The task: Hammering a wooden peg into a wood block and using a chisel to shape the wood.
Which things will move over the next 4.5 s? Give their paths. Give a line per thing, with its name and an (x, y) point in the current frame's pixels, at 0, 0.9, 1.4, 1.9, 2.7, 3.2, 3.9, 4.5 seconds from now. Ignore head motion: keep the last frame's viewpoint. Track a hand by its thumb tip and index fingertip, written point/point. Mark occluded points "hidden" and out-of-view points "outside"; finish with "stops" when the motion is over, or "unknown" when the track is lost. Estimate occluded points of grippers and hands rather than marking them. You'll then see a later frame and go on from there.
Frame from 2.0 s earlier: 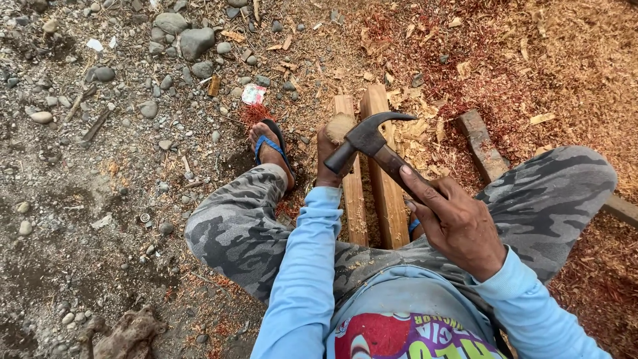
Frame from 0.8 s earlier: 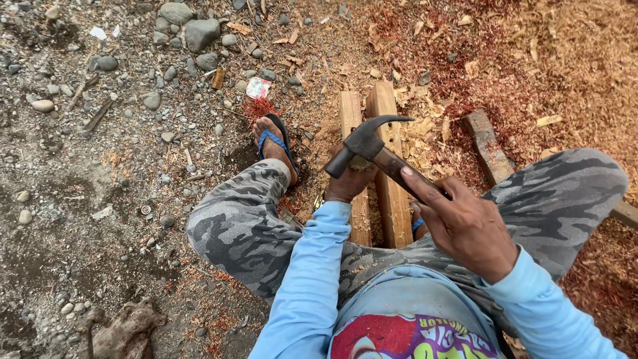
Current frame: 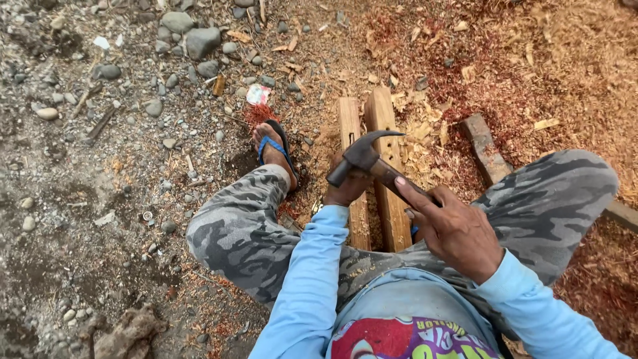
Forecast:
claw hammer: (379, 169) (398, 161) (400, 171) (392, 175) (413, 181) (385, 164) (435, 199) (409, 173)
wooden-handled chisel: (357, 172) (348, 148) (352, 152) (358, 155) (355, 152) (362, 155) (371, 159) (354, 149)
left hand: (380, 161)/(374, 147) (376, 158)/(361, 136) (378, 164)/(377, 155) (377, 160)/(376, 154) (382, 152)/(367, 148) (393, 155)/(383, 150) (391, 156)/(378, 146) (370, 143)/(365, 138)
right hand: (416, 219)/(400, 180) (421, 215)/(420, 175) (421, 220)/(419, 188) (417, 215)/(411, 185) (418, 213)/(434, 198) (418, 204)/(430, 188) (421, 210)/(436, 192) (430, 205)/(442, 194)

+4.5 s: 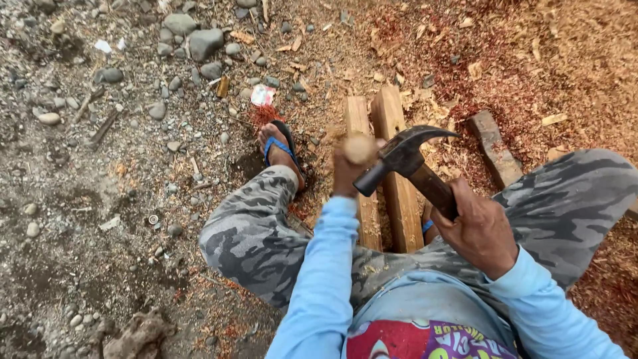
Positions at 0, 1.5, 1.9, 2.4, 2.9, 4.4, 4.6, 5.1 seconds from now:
claw hammer: (417, 174) (394, 164) (393, 161) (416, 157) (412, 157) (412, 140) (387, 146) (391, 145)
wooden-handled chisel: (359, 150) hidden (359, 142) (358, 140) (358, 130) (368, 125) (368, 131) (366, 149)
left hand: (375, 143)/(369, 138) (394, 152)/(390, 145) (378, 137)/(373, 127) (379, 144)/(366, 128) (381, 130)/(372, 123) (379, 133)/(383, 126) (391, 142)/(393, 136) (382, 143)/(392, 133)
right hand: (439, 206)/(451, 195) (428, 197)/(438, 182) (423, 195)/(435, 182) (437, 192)/(450, 178) (430, 193)/(445, 180) (423, 172)/(433, 151) (423, 183)/(434, 165) (427, 184)/(435, 153)

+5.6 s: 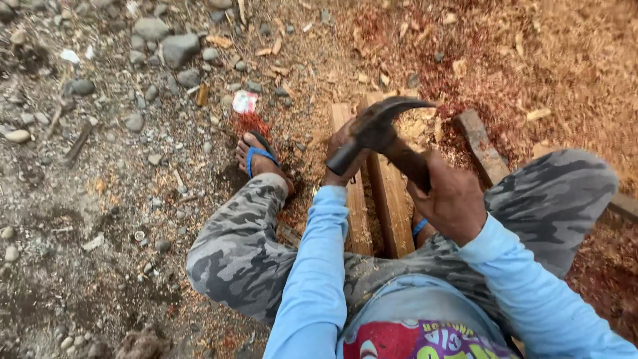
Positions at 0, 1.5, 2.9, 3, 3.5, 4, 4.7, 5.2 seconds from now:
claw hammer: (391, 146) (386, 154) (407, 127) (381, 138) (382, 142) (385, 146) (401, 168) (381, 159)
wooden-handled chisel: hidden (342, 135) (356, 122) (357, 126) (360, 148) (364, 172) (339, 151) (356, 161)
left hand: (372, 144)/(361, 121) (365, 138)/(358, 126) (373, 143)/(372, 128) (377, 142)/(374, 130) (375, 136)/(371, 126) (374, 170)/(371, 161) (359, 148)/(349, 135) (373, 156)/(362, 141)
right hand: (410, 184)/(422, 167) (404, 192)/(414, 174) (410, 166)/(421, 144) (410, 169)/(418, 145) (413, 178)/(421, 158) (412, 194)/(422, 175) (417, 201)/(428, 179) (408, 188)/(417, 176)

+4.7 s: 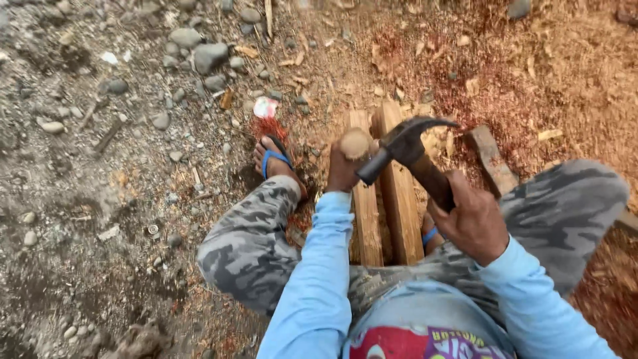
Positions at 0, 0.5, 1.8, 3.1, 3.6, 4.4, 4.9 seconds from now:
claw hammer: (418, 163) (398, 153) (385, 147) (406, 156) (396, 157) (413, 155) (393, 160)
wooden-handled chisel: (355, 146) (371, 157) (367, 154) (364, 136) (368, 163) (363, 151) (370, 167)
left hand: (375, 143)/(365, 131) (388, 152)/(378, 137) (386, 152)/(377, 135) (379, 139)/(376, 133) (387, 164)/(379, 147) (384, 162)/(376, 147) (384, 170)/(375, 152)
right hand: (433, 196)/(445, 174) (424, 183)/(434, 171) (419, 183)/(426, 158) (428, 199)/(441, 179) (424, 190)/(434, 179) (421, 187)/(430, 170) (420, 192)/(431, 173)

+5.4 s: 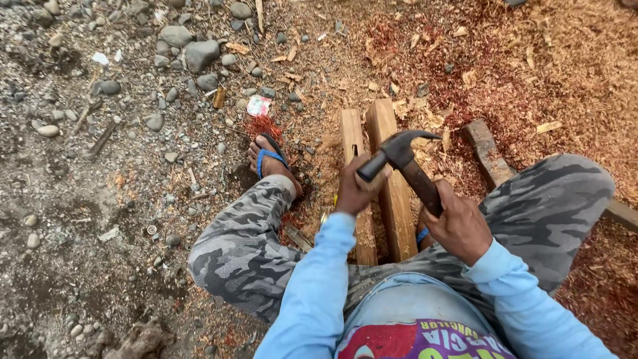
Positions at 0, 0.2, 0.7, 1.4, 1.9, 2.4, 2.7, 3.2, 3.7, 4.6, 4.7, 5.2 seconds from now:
claw hammer: (409, 168) (396, 174) (395, 173) (381, 180) (384, 187) (402, 190) (378, 172) (399, 170) (416, 193) (371, 163) (372, 165) (378, 164)
wooden-handled chisel: (370, 177) (345, 158) (356, 169) (359, 195) (360, 206) (363, 172) (361, 178) (350, 98) (348, 215) (316, 196) (321, 192) (358, 171)
left hand: (386, 167)/(376, 156) (372, 155)/(362, 149) (380, 176)/(367, 150) (383, 183)/(374, 165) (382, 181)/(375, 165) (385, 176)/(380, 167) (379, 181)/(369, 158) (368, 110)/(356, 107) (370, 203)/(361, 199) (369, 168)/(360, 149) stops
right hand: (424, 207)/(432, 194) (420, 208)/(428, 193) (415, 209)/(424, 185) (416, 214)/(429, 198) (416, 226)/(428, 207) (418, 222)/(427, 199) (416, 210)/(425, 193) (419, 210)/(428, 196) (411, 220)/(424, 208) (404, 201)/(413, 189) (403, 202)/(413, 183) (404, 204)/(413, 178)

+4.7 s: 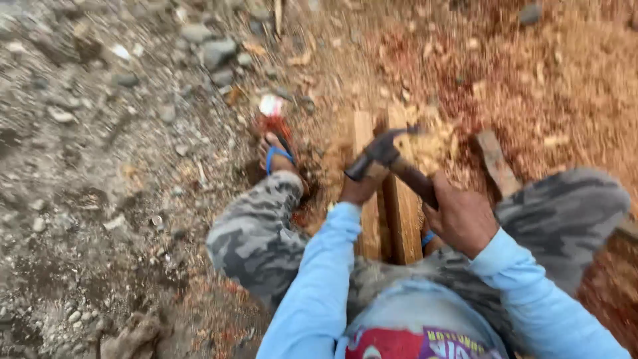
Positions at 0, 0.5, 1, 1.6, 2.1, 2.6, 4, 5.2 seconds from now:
claw hammer: (397, 165) (402, 165) (457, 174) (482, 149) (469, 150) (484, 162) (468, 196) (399, 190)
wooden-handled chisel: (375, 171) (405, 156) (515, 156) (345, 199) (344, 210) stops
yellow-handled chisel: hidden hidden (350, 214) (350, 214) (351, 212) (331, 135) (360, 166) hidden
left hand: (389, 168)/(381, 149) (388, 170)/(383, 153) (402, 187)/(396, 184) (337, 201)/(322, 193) (348, 207)/(343, 198) (338, 133)/(331, 132) (376, 154)/(365, 167) (384, 184)/(386, 178)
right hand: (426, 202)/(438, 184) (425, 205)/(436, 180) (451, 202)/(460, 191) (454, 178)/(462, 170) (446, 177)/(455, 168) (451, 189)/(460, 181) (444, 229)/(455, 209) (431, 214)/(437, 188)

